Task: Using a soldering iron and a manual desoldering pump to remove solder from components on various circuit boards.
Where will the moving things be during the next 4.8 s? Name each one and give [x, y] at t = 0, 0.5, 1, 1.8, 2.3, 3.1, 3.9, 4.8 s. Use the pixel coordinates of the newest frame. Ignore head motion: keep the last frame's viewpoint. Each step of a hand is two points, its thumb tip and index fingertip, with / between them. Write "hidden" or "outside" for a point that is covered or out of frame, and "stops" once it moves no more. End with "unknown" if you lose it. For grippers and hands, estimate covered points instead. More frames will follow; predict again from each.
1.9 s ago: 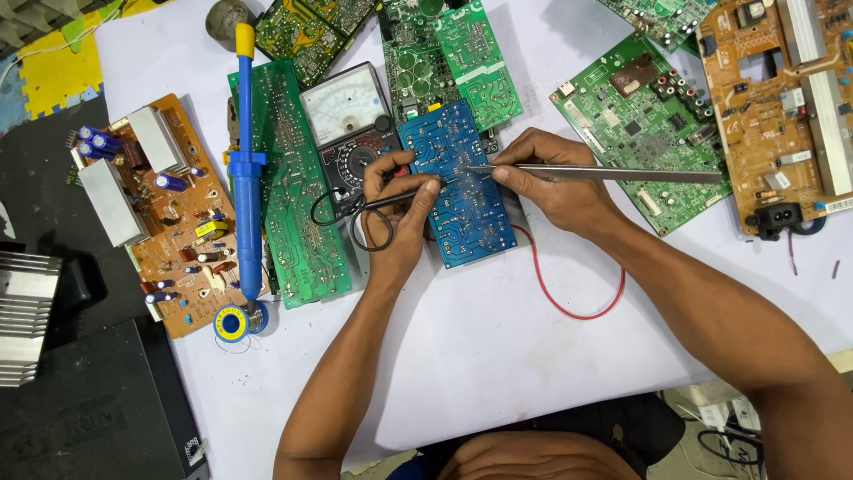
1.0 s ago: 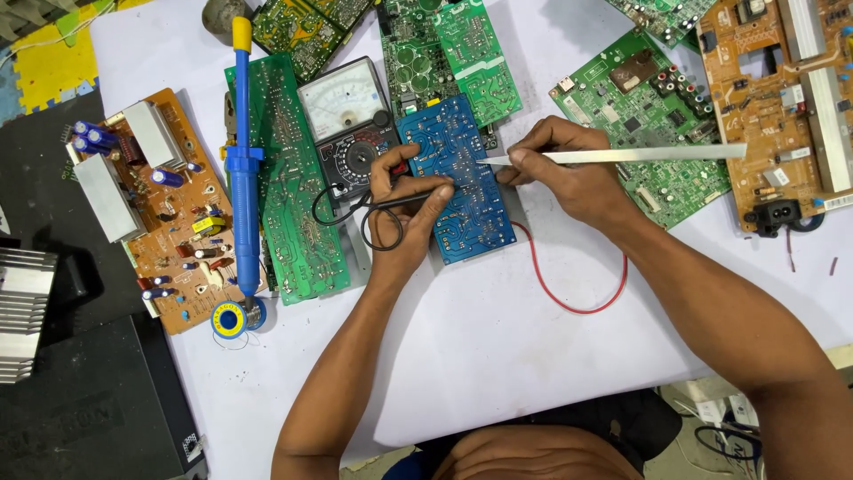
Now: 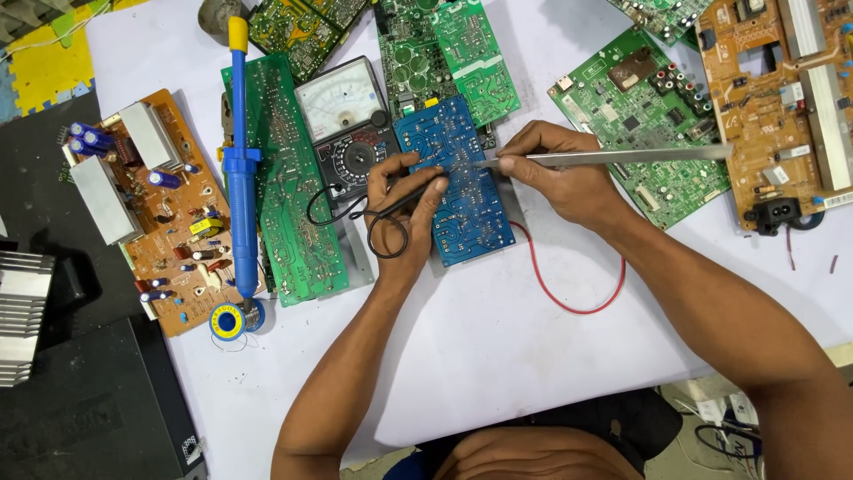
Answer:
long metal tweezers: [600, 157] [591, 159] [599, 157] [602, 154] [598, 158] [589, 165] [598, 150] [612, 144]
right hand: [499, 162]/[502, 158] [496, 164]/[497, 154] [498, 160]/[499, 155] [502, 166]/[505, 166] [499, 174]/[501, 174] [493, 161]/[495, 152] [498, 165]/[501, 163] [508, 186]/[513, 185]

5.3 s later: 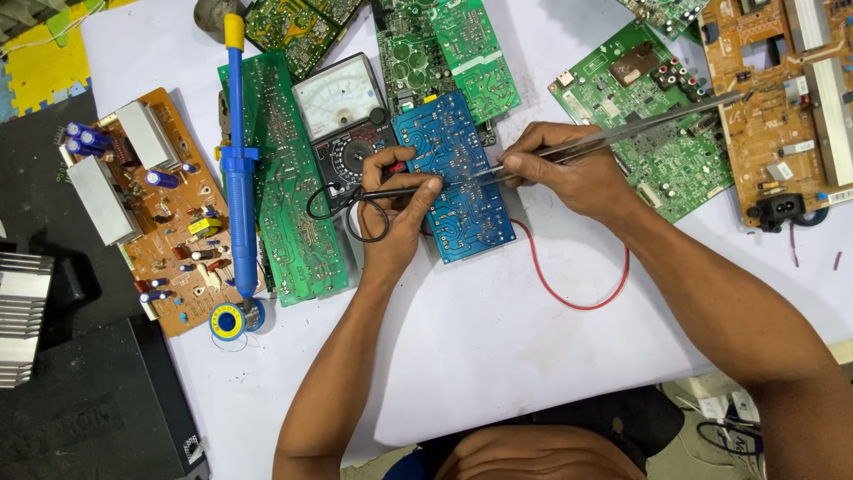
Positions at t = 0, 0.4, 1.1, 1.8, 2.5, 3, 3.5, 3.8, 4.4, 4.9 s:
long metal tweezers: [606, 137] [607, 145] [592, 143] [593, 144] [591, 134] [609, 136] [596, 172] [587, 181] [588, 177] [557, 231]
black multimeter probe: [396, 192] [361, 189] [349, 217] [349, 217] [349, 217] [349, 217] [363, 210] [374, 216] [422, 240] [426, 217]
left hand: [439, 180]/[438, 179] [388, 165]/[400, 179] [632, 443]/[616, 451] [632, 454]/[620, 455] [625, 433]/[612, 438] [413, 230]/[400, 200] [349, 242]/[338, 229] [332, 200]/[328, 198] [431, 282]/[435, 259] [264, 194]/[225, 178]
right hand: [503, 161]/[504, 165] [498, 160]/[501, 163] [492, 176]/[489, 173] [495, 171]/[492, 168] [497, 160]/[500, 170] [492, 184]/[508, 195] [488, 182]/[492, 184] [489, 178]/[489, 170] [493, 179]/[488, 168] [479, 192]/[479, 180]

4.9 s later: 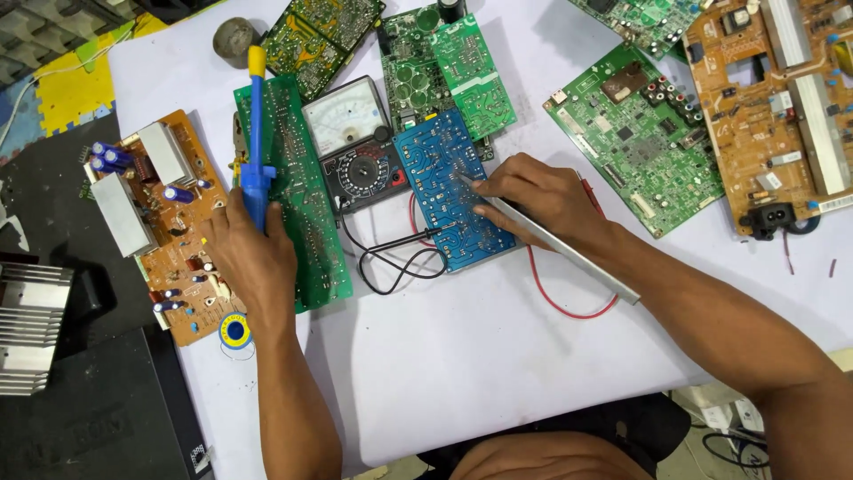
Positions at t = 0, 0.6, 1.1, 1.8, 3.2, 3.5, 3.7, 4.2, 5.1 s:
long metal tweezers: [550, 240] [580, 181] [585, 142] [585, 118] [541, 144] stops
blue and yellow desoldering pump: [255, 179] [337, 222] [404, 225] [404, 240] [328, 182] [244, 183] [251, 168] [280, 169] [484, 249]
orange soldering iron: hidden hidden hidden hidden hidden hidden [643, 82] [546, 174] [635, 69]
left hand: [275, 208]/[239, 192] [349, 238]/[320, 183] [430, 243]/[429, 239] [439, 254]/[430, 237] [293, 188]/[354, 169] [184, 216]/[245, 132] [216, 195]/[251, 136] [251, 190]/[281, 141] [487, 267]/[480, 239]
right hand: [478, 204]/[477, 192] [487, 181]/[485, 174] [498, 165]/[503, 178] [527, 136]/[542, 203] unknown

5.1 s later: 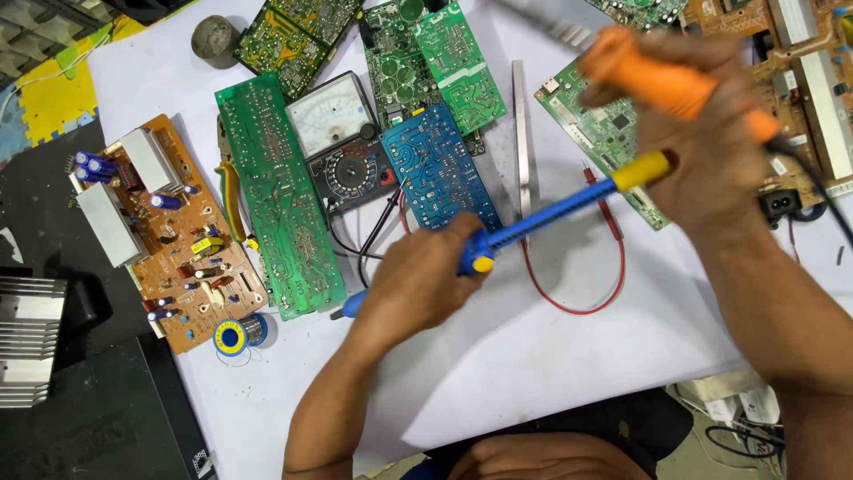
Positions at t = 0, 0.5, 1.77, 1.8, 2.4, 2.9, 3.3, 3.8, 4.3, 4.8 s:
blue and yellow desoldering pump: [477, 251] [506, 274] [271, 177] [268, 176] [507, 265] [365, 204] [278, 175] [276, 183] [509, 275] [418, 251]
orange soldering iron: [624, 64] [467, 214] [546, 157] [563, 137] [517, 153] [575, 135] [540, 162] [630, 77] [491, 185] [590, 72]
left hand: [480, 270]/[473, 241] [505, 290]/[500, 274] [260, 189]/[275, 143] [262, 191]/[273, 143] [505, 287]/[505, 261] [418, 229]/[403, 179] [266, 189]/[276, 137] [329, 191]/[279, 149] [503, 294]/[499, 268] [425, 272]/[428, 248]
right hand: [729, 90]/[656, 51] [514, 248]/[470, 204] [566, 142]/[557, 136] [585, 130]/[571, 119] [581, 203]/[525, 144] [589, 116]/[590, 131] [545, 153]/[541, 153] [656, 102]/[647, 71] [543, 230]/[507, 186] [596, 126]/[610, 63]

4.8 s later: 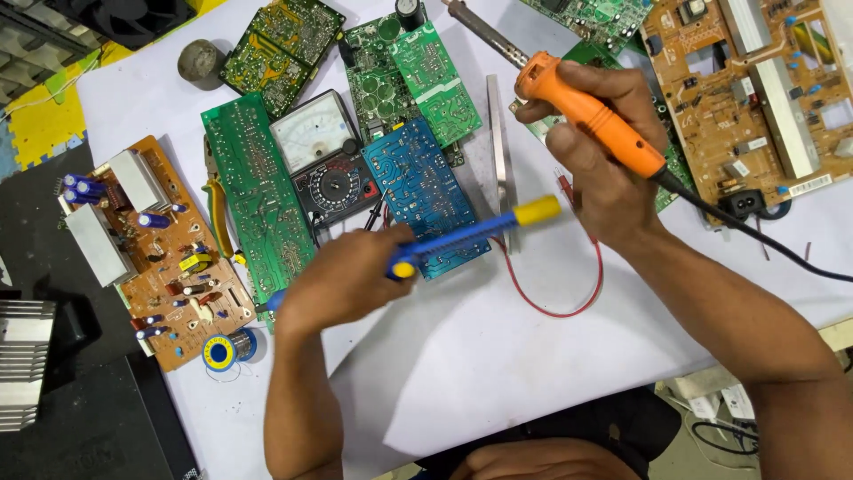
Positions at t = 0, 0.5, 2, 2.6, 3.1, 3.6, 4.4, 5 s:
blue and yellow desoldering pump: [403, 260] [216, 189] [239, 179] [227, 182] [239, 182] [456, 255] [200, 190] [246, 186]
orange soldering iron: [549, 85] [488, 175] [494, 168] [480, 181] [476, 183] [522, 112] [489, 176] [476, 189]
left hand: [409, 280]/[412, 256] [189, 209]/[221, 161] [269, 163]/[256, 138] [209, 202]/[218, 147] [233, 195]/[236, 154] [451, 273]/[453, 237] [184, 204]/[209, 158] [227, 203]/[236, 153]
right hand: [558, 135]/[568, 76] [490, 180]/[492, 169] [493, 167]/[491, 153] [481, 189]/[483, 169] [475, 194]/[478, 174] [571, 151]/[539, 104] [490, 186]/[491, 166] [471, 198]/[474, 180]

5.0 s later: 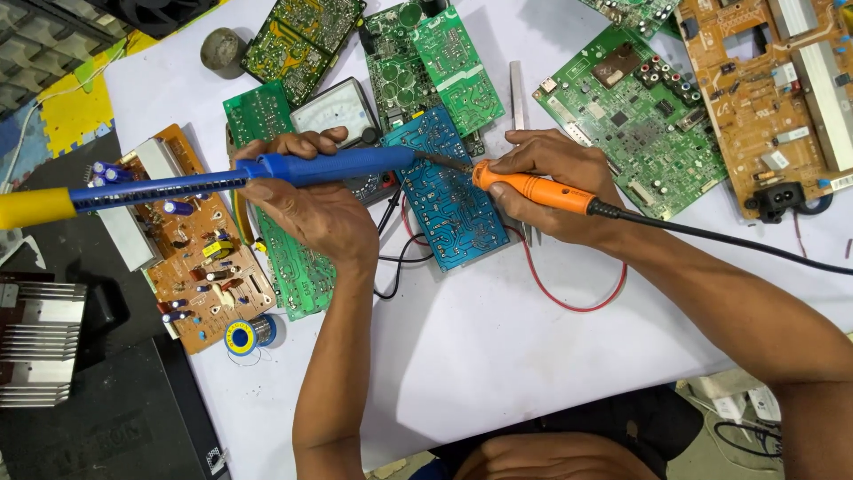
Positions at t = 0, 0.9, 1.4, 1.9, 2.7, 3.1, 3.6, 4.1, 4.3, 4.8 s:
blue and yellow desoldering pump: [267, 173] [513, 260] [277, 163] [301, 166] [521, 257] [314, 145] [316, 116] [385, 141] [494, 236] [416, 212]
orange soldering iron: [497, 179] [472, 200] [538, 150] [534, 159] [485, 187] [545, 145] [542, 151] [766, 8] [566, 90] [592, 79]
left hand: [249, 190]/[257, 140] [509, 278]/[502, 262] [264, 181]/[297, 140] [298, 187]/[311, 144] [517, 278]/[513, 241] [360, 141]/[350, 122] [309, 128]/[333, 97] [449, 145]/[409, 127] [502, 251]/[485, 234] [443, 233]/[426, 214]
right hand: [492, 188]/[495, 169] [509, 231]/[477, 194] [543, 148]/[547, 145] [535, 154]/[542, 152] [524, 226]/[498, 183] [552, 141]/[553, 138] [547, 149]/[548, 144] [798, 6]/outside [623, 112]/[584, 76] [602, 82]/[603, 70]

